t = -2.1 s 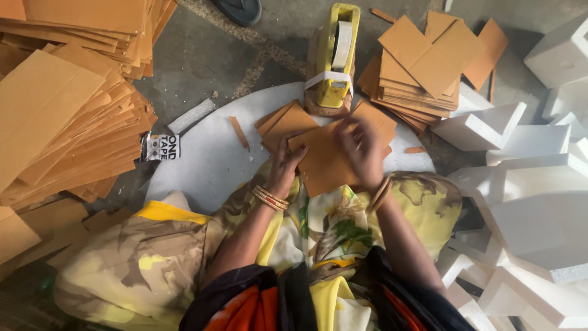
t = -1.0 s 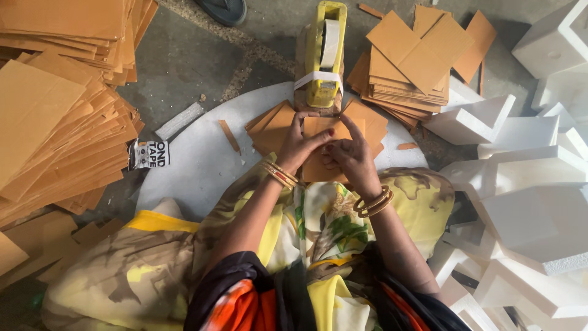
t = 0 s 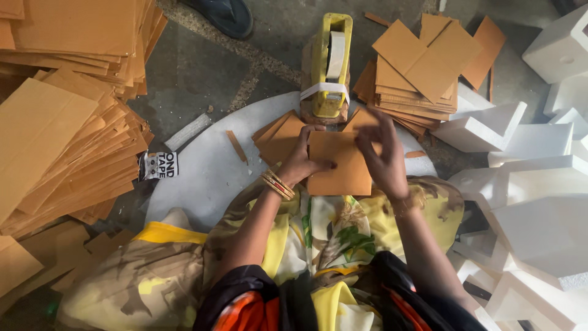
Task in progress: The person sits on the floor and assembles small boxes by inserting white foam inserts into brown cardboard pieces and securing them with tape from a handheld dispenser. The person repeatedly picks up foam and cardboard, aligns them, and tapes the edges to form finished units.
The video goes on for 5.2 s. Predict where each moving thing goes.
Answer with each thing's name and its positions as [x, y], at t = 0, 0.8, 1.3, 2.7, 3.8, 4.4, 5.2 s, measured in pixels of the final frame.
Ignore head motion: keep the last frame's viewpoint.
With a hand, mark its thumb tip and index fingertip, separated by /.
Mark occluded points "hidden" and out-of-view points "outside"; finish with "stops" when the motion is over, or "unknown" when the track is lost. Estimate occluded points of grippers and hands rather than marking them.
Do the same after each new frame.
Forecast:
cardboard-covered foam corner: [340, 163] [341, 170] [344, 187] [327, 182] hidden hidden hidden
white foam corner insert: [544, 232] [544, 232] [544, 232] [544, 232] [544, 232] [536, 196] [326, 167]
L-shaped brown cardboard piece: [285, 139] [285, 139] [285, 139] [285, 139] [323, 153] [325, 157] [338, 136]
left hand: [334, 166]/[323, 131] [333, 174]/[323, 139] [344, 204]/[340, 168] [324, 208]/[309, 177] [286, 152]/[278, 125] [284, 150]/[276, 121] [298, 135]/[287, 126]
right hand: [358, 140]/[369, 112] [332, 119]/[342, 83] [348, 152]/[355, 117] [331, 145]/[332, 136] [538, 140]/outside [573, 195]/outside [358, 167]/[366, 148]

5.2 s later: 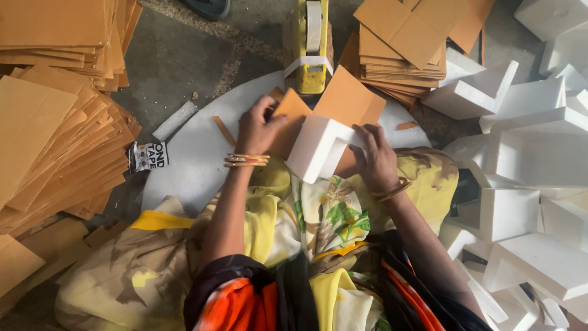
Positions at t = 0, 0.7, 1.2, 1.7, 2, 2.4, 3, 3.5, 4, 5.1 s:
white foam corner insert: [320, 147] [322, 144] [315, 145] [314, 138] [316, 140] [317, 139] [316, 111] [315, 106] [319, 114] [310, 112]
L-shaped brown cardboard piece: [331, 115] [340, 108] [315, 118] [329, 113] [330, 121] [332, 119] [343, 99] [331, 96] [333, 95] [321, 92]
L-shaped brown cardboard piece: [409, 28] [409, 28] [409, 28] [409, 28] [409, 20] [418, 19] [332, 140] [321, 134] [326, 130] [321, 140]
left hand: [288, 116]/[277, 108] [306, 145]/[292, 120] [306, 150]/[290, 122] [313, 128]/[302, 100] [314, 130]/[303, 108] [314, 128]/[302, 103] [314, 116]/[305, 93] [310, 109]/[302, 97] [318, 131]/[304, 93] [308, 131]/[287, 95]
right hand: [352, 145]/[358, 124] [364, 97]/[379, 82] [324, 145]/[330, 123] [342, 107]/[343, 94] [375, 59]/[399, 5] [366, 66]/[399, 15] [301, 171]/[313, 135] [291, 165]/[304, 130] [293, 161]/[307, 131] [345, 97]/[358, 77]

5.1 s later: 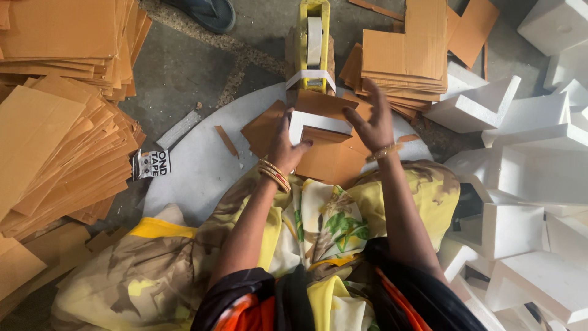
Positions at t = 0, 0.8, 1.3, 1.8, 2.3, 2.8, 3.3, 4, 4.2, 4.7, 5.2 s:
white foam corner insert: [312, 124] [313, 128] [305, 125] [303, 125] [297, 126] [299, 121] [304, 119] [306, 122] [303, 122] [305, 126] [312, 150]
L-shaped brown cardboard piece: [323, 105] [319, 113] [311, 110] [307, 113] [303, 113] [303, 110] [310, 109] [311, 111] [308, 112] [306, 115] [311, 132]
L-shaped brown cardboard piece: [322, 153] [322, 157] [316, 153] [315, 152] [312, 153] [312, 149] [311, 146] [316, 149] [315, 150] [315, 153] [321, 169]
left hand: [310, 142]/[290, 107] [311, 141]/[300, 114] [308, 133]/[290, 114] [305, 134]/[289, 117] [297, 135]/[282, 120] [301, 130]/[283, 116] [306, 128]/[289, 112] [304, 134]/[288, 113] [305, 136]/[289, 115] [306, 139]/[292, 116] [306, 158]/[297, 133]
right hand: [347, 110]/[360, 91] [329, 138]/[338, 109] [339, 113]/[337, 94] [355, 111]/[326, 102] [350, 104]/[318, 98] [321, 65]/[316, 73] [318, 135]/[317, 138] [347, 113]/[352, 92] [328, 99]/[338, 70] [321, 106]/[330, 72] [328, 132]/[334, 101]

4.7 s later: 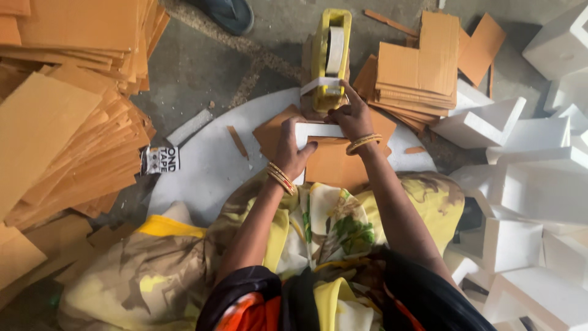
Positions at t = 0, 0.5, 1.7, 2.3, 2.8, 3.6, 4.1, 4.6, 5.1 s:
white foam corner insert: [314, 131] [320, 156] [318, 137] [319, 134] [312, 127] [312, 124] [316, 122] [322, 122] [322, 123]
L-shaped brown cardboard piece: [316, 121] [321, 138] [306, 131] [326, 123] [318, 115] [316, 115] [320, 113] [325, 115] [326, 115]
L-shaped brown cardboard piece: [326, 159] [330, 175] [324, 163] [322, 167] [318, 160] [319, 153] [316, 153] [317, 154] [323, 151]
left hand: [315, 145]/[303, 121] [315, 164]/[308, 139] [313, 172]/[296, 142] [321, 144]/[315, 117] [313, 134]/[303, 112] [310, 132]/[291, 114] [311, 131]/[299, 110] [309, 132]/[314, 114] [308, 133]/[314, 114]
right hand: [331, 113]/[342, 80] [337, 139]/[345, 109] [332, 146]/[340, 126] [327, 146]/[334, 128] [321, 138]/[323, 118] [333, 89]/[333, 93] [324, 139]/[324, 139] [326, 130]/[326, 135] [334, 133]/[345, 123]

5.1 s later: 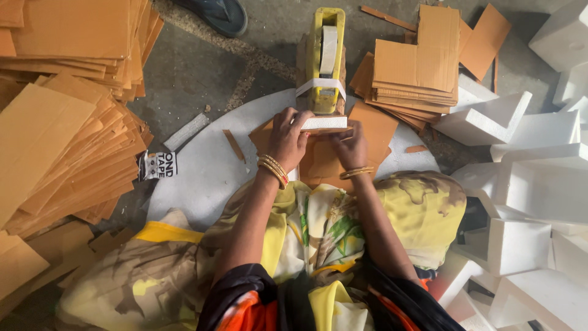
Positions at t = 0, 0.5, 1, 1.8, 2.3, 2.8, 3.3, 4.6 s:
white foam corner insert: [320, 123] [319, 127] [323, 150] [326, 142] [324, 133] [311, 118] [320, 120] [316, 119]
L-shaped brown cardboard piece: [323, 115] [317, 117] [315, 135] [321, 130] [325, 123] [295, 114] [325, 110] [318, 109]
L-shaped brown cardboard piece: [322, 152] [322, 155] [328, 170] [325, 167] [322, 160] [315, 155] [320, 154] [315, 150]
left hand: [305, 135]/[311, 114] [305, 137]/[312, 116] [309, 158]/[318, 139] [307, 148]/[316, 130] [308, 141]/[314, 124] [293, 161]/[263, 132] [316, 129]/[302, 103] [305, 129]/[307, 109]
right hand: [333, 133]/[344, 122] [328, 104]/[338, 78] [331, 133]/[342, 96] [326, 154]/[334, 132] [319, 142]/[329, 120] [336, 142]/[345, 124] [336, 137]/[345, 117] [322, 143]/[321, 145]

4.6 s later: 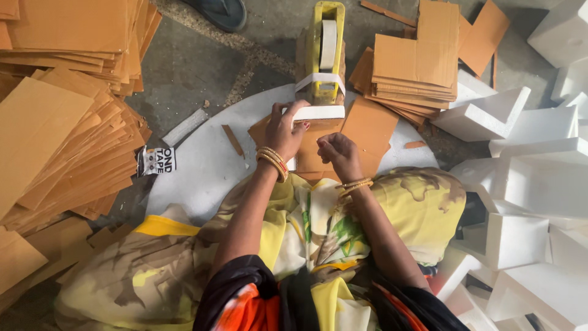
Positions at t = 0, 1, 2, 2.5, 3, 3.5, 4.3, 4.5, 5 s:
white foam corner insert: [315, 114] [313, 118] [324, 162] [324, 147] [318, 148] [316, 137] [309, 133] [309, 133] [323, 117]
L-shaped brown cardboard piece: [318, 105] [315, 110] [323, 141] [323, 131] [316, 130] [350, 121] [327, 157] [326, 158] [329, 148]
L-shaped brown cardboard piece: [314, 145] [317, 150] [323, 175] [321, 167] [317, 167] [315, 161] hidden hidden hidden
left hand: [305, 124]/[306, 104] [305, 130]/[308, 108] [306, 167]/[321, 150] [308, 151]/[316, 131] [301, 152]/[305, 133] [289, 152]/[282, 131] [299, 149]/[296, 134] [302, 146]/[299, 131] [313, 130]/[313, 116]
right hand: [321, 139]/[320, 141] [334, 103]/[342, 76] [331, 123]/[350, 92] [324, 159]/[334, 134] [321, 146]/[331, 120] [339, 160]/[335, 130] [334, 75]/[331, 79] [335, 117]/[337, 115] [340, 132]/[335, 126]

